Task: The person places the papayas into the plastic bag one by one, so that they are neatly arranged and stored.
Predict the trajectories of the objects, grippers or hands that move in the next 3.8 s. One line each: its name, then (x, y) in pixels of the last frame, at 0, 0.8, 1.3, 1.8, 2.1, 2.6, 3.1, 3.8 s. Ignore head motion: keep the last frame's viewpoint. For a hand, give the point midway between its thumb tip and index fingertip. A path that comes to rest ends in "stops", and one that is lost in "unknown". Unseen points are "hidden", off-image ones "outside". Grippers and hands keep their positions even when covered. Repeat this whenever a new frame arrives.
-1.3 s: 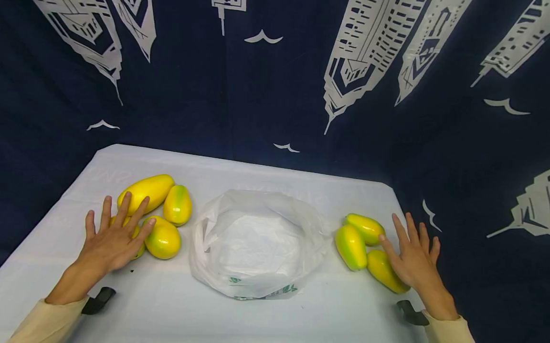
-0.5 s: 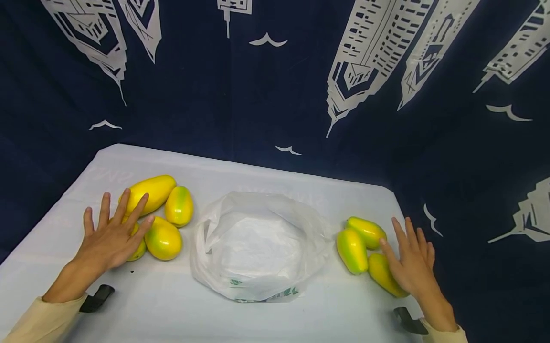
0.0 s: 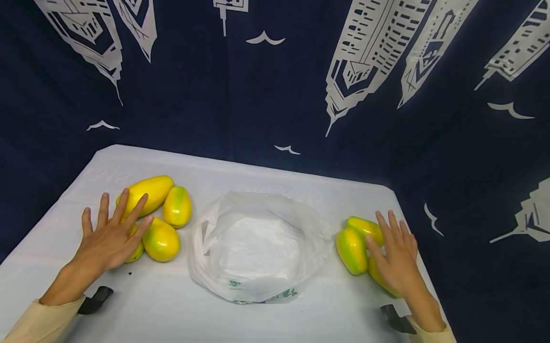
left hand: (155, 207) (154, 203) (154, 185) (155, 181) (156, 187) stops
right hand: (378, 224) (344, 219) (323, 228) stops

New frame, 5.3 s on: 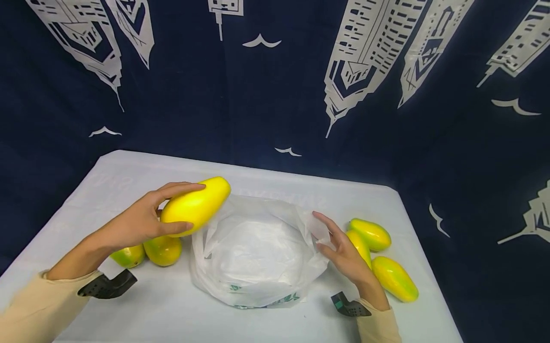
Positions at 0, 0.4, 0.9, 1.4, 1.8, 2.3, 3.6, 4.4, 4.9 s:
large yellow papaya: (195, 207) (225, 226) (264, 243) (275, 250) (279, 254) (286, 262) (283, 263) (275, 259) (275, 259)
left hand: (205, 207) (234, 225) (274, 240) (286, 245) (290, 251) (297, 261) (292, 259) (267, 235) (218, 217)

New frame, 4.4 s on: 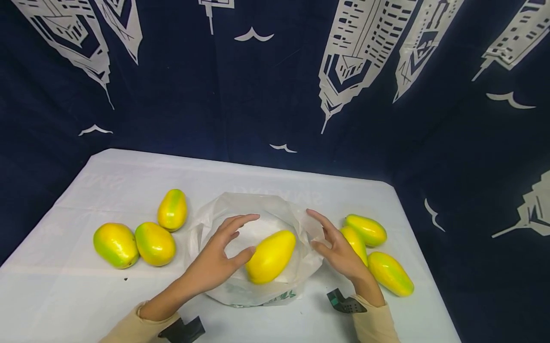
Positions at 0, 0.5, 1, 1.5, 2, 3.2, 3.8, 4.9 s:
yellow-green papaya: (116, 246) (116, 246) (116, 246) (116, 246) (114, 246) (108, 245) (106, 240) (144, 223)
left hand: (262, 234) (211, 216) (142, 207) (121, 216) (126, 222) (125, 222) (122, 217) (161, 205)

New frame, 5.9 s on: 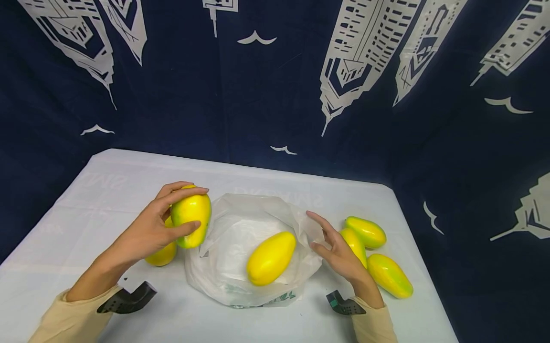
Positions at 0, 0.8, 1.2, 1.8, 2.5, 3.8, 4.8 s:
yellow-green papaya: (191, 217) (228, 232) (233, 244) (231, 254) (230, 264) stops
left hand: (210, 209) (247, 227) (252, 239) (247, 252) (244, 262) (243, 262) (224, 243)

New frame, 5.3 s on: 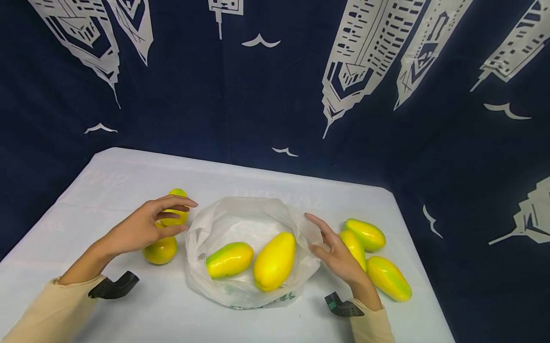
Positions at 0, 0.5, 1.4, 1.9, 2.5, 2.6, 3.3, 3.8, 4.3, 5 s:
yellow-green papaya: (175, 209) (175, 209) (175, 210) (175, 211) (174, 210) (174, 208) (175, 201) (177, 199) (182, 191) (201, 193)
left hand: (198, 219) (186, 206) (186, 205) (187, 206) (185, 205) (185, 204) (186, 196) (187, 195) (192, 190) (210, 195)

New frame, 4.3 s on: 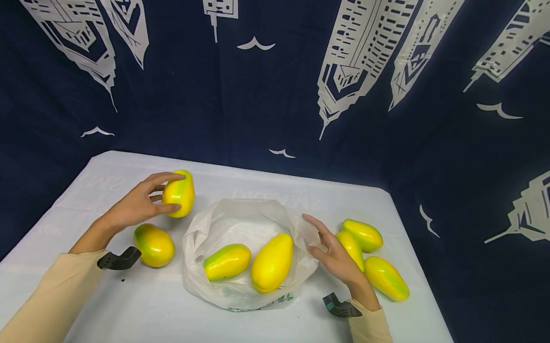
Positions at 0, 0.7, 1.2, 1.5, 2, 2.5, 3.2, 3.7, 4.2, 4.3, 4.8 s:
yellow-green papaya: (179, 193) (198, 195) (221, 216) (229, 227) (226, 228) (222, 230) (220, 242) stops
left hand: (188, 193) (206, 197) (229, 219) (238, 230) (234, 229) (230, 232) (228, 242) (230, 239) (221, 228) (216, 225) (180, 220)

